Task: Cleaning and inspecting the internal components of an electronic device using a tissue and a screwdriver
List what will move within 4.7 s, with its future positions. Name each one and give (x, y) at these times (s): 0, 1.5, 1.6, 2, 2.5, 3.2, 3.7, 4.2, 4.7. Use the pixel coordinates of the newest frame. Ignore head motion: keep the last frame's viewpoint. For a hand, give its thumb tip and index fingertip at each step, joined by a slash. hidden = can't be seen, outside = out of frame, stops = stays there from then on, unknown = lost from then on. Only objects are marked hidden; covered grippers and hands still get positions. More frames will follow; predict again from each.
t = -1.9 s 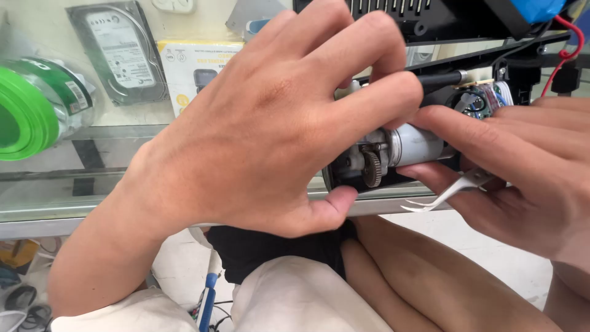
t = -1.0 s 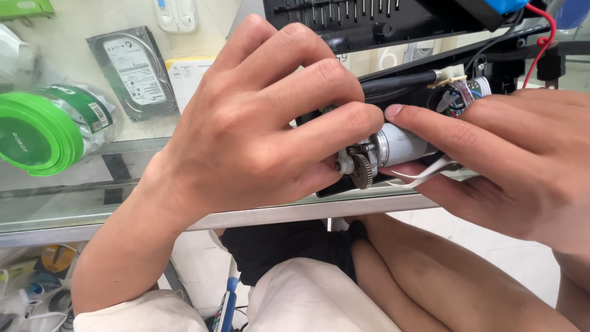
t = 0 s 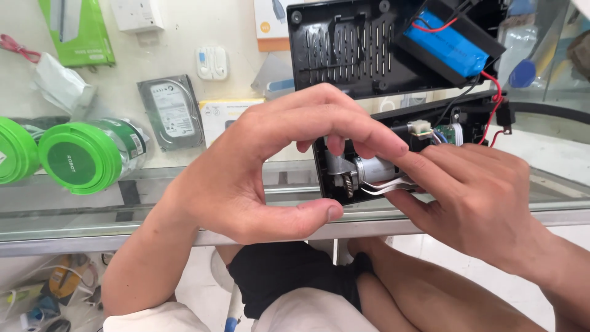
metal motor and pump assembly with gear: (361, 170) (354, 169) (354, 169) (354, 169) (354, 169) (335, 162) (334, 139) (337, 139) hidden
white tissue: hidden hidden hidden (421, 19) (370, 124) (363, 117) (355, 131) (362, 130) (354, 135)
black plastic device housing tray: (410, 143) (329, 194) stops
left hand: (332, 206)/(390, 146) (359, 100)/(361, 74) (357, 99)/(361, 80) (352, 177)/(356, 168) (347, 152)/(320, 138) (319, 153)/(313, 128) (315, 147)/(307, 117) (312, 150)/(303, 120) (311, 148)/(300, 120)

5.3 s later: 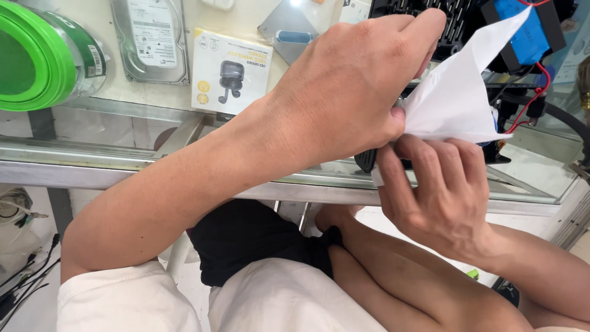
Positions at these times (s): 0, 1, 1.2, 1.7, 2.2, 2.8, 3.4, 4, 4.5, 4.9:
metal motor and pump assembly with gear: hidden hidden hidden (393, 147) (392, 146) (393, 149) (395, 154) (399, 149) (399, 147) (449, 149)
white tissue: (452, 100) (464, 89) (470, 92) (461, 90) (471, 88) (470, 88) (474, 81) (499, 87) (489, 88) (555, 73)
left hand: (382, 103)/(405, 65) (378, 101)/(405, 65) (380, 100)/(407, 66) (395, 108)/(407, 75) (396, 115)/(408, 76) (396, 116)/(408, 79) (394, 119)/(410, 83) (400, 120)/(411, 88) (403, 121)/(416, 89) (487, 86)/(471, 88)
right hand: (396, 162)/(386, 147) (415, 154)/(393, 147) (415, 162)/(393, 145) (447, 153)/(424, 130) (418, 149)/(412, 146) (427, 165)/(404, 150) (426, 156)/(416, 147) (433, 150)/(425, 141) (440, 155)/(430, 130) (499, 161)/(481, 128)

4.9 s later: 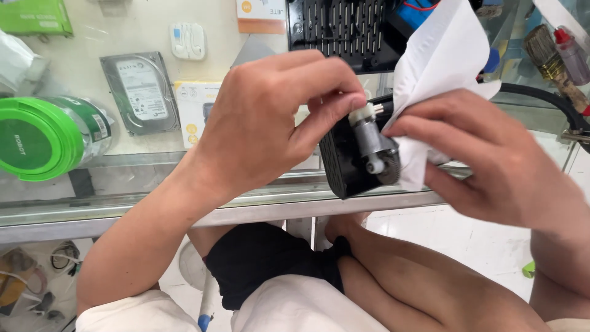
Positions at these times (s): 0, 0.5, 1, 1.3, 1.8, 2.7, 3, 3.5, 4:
metal motor and pump assembly with gear: (378, 150) (396, 142) (403, 140) (417, 125) (404, 130) (408, 159) (411, 162) (412, 167) (419, 152)
white tissue: (438, 69) (435, 68) (432, 67) (471, 74) (479, 93) (441, 158) (440, 161) (442, 165) (445, 167)
left hand: (355, 98)/(349, 102) (385, 139)/(403, 113) (386, 142)/(399, 109) (385, 131)/(395, 101) (381, 136)/(393, 105) (387, 152)/(403, 128) (392, 153)/(406, 134) (395, 153)/(407, 139) (390, 155)/(405, 129)
right hand: (416, 156)/(392, 128) (422, 144)/(404, 108) (392, 148)/(401, 109) (526, 128)/(500, 96) (403, 151)/(430, 160) (404, 177)/(389, 142) (411, 183)/(384, 148) (412, 188)/(389, 151) (416, 171)/(454, 135)

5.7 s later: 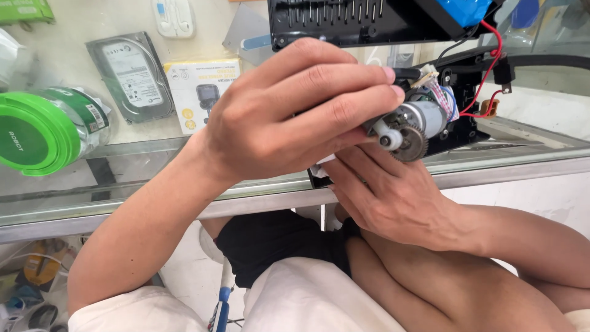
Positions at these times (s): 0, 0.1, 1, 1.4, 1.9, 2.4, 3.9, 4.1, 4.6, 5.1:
metal motor and pump assembly with gear: (408, 127) (409, 125) (422, 124) (415, 133) (408, 146) (418, 127) (446, 113) (427, 121) (422, 124) (435, 131)
white tissue: (322, 166) (321, 170) (503, 123) (443, 161) (403, 197) (426, 156) (383, 155) (366, 151) (365, 155) (336, 146)
left hand: (367, 133)/(390, 95) (362, 123)/(392, 92) (382, 129)/(398, 92) (378, 134)/(399, 99) (378, 156)/(398, 119) (376, 156)/(411, 104) (352, 129)/(351, 152) (344, 128)/(342, 143) (342, 161)/(357, 163) (353, 162)/(374, 168)
right hand: (345, 167)/(322, 156) (346, 168)/(326, 162) (543, 135)/(549, 117) (428, 179)/(440, 173) (416, 205)/(418, 216) (404, 173)/(486, 128) (431, 150)/(446, 101) (419, 151)/(435, 107) (416, 143)/(430, 112) (429, 149)/(430, 119)

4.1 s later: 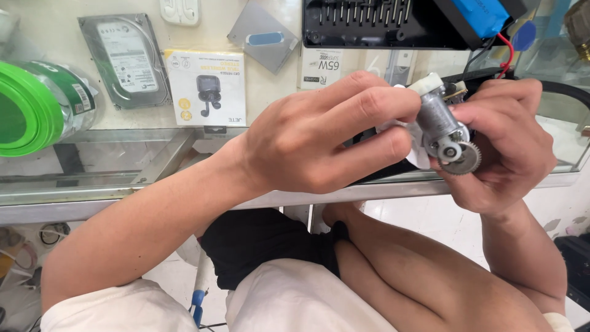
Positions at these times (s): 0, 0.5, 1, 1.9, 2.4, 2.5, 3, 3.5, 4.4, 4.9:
metal motor and pump assembly with gear: (442, 126) (438, 128) (449, 137) (448, 135) (435, 127) (433, 126) (455, 133) (465, 132) (427, 162) (428, 163)
white tissue: (414, 143) (415, 147) (384, 138) (402, 147) (395, 159) (394, 159) (390, 142) (386, 123) (394, 144) (396, 147)
left hand: (398, 119)/(385, 136) (399, 150)/(399, 156) (407, 152)/(417, 160) (406, 145)/(381, 171) (374, 135)/(371, 151) (376, 135)/(373, 149) (390, 138)/(372, 170) (391, 137)/(368, 171) (394, 154)/(370, 186) (411, 165)/(410, 183)
right hand: (434, 153)/(450, 114) (432, 146)/(445, 118) (442, 152)/(444, 125) (444, 153)/(445, 130) (430, 139)/(436, 126) (435, 135)/(439, 123) (438, 164)/(449, 135) (445, 165)/(464, 157) (443, 177)/(440, 140) (447, 173)/(445, 143)

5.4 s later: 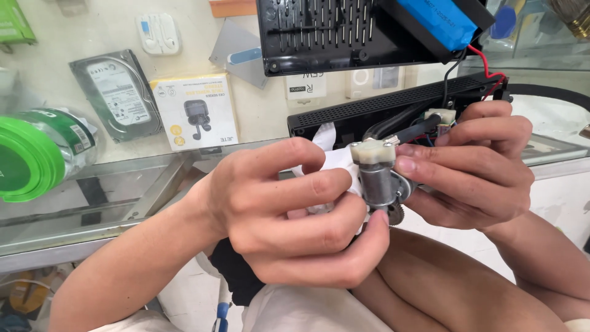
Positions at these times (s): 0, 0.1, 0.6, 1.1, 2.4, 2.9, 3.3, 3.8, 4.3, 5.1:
metal motor and pump assembly with gear: (380, 182) (379, 181) (374, 176) (378, 179) (383, 166) (390, 155) (384, 154) (390, 158) (387, 156) (389, 153)
white tissue: (334, 164) (335, 164) (335, 157) (336, 157) (353, 185) (359, 149) (363, 161) (368, 180) (357, 142) (350, 151)
left hand: (357, 210)/(378, 221) (361, 208)/(385, 213) (354, 224)/(365, 209) (356, 219)/(359, 218) (365, 257)/(361, 255) (393, 209)/(411, 203) (382, 210)/(390, 202) (345, 200)/(369, 198) (380, 201)/(380, 195) (335, 180)/(347, 198)
right hand: (405, 181)/(403, 162) (403, 184)/(402, 161) (403, 179)/(401, 160) (406, 182)/(406, 158) (412, 188)/(403, 146) (415, 180)/(408, 144) (414, 184)/(407, 140) (420, 178)/(408, 140) (403, 179)/(403, 137) (414, 175)/(410, 134)

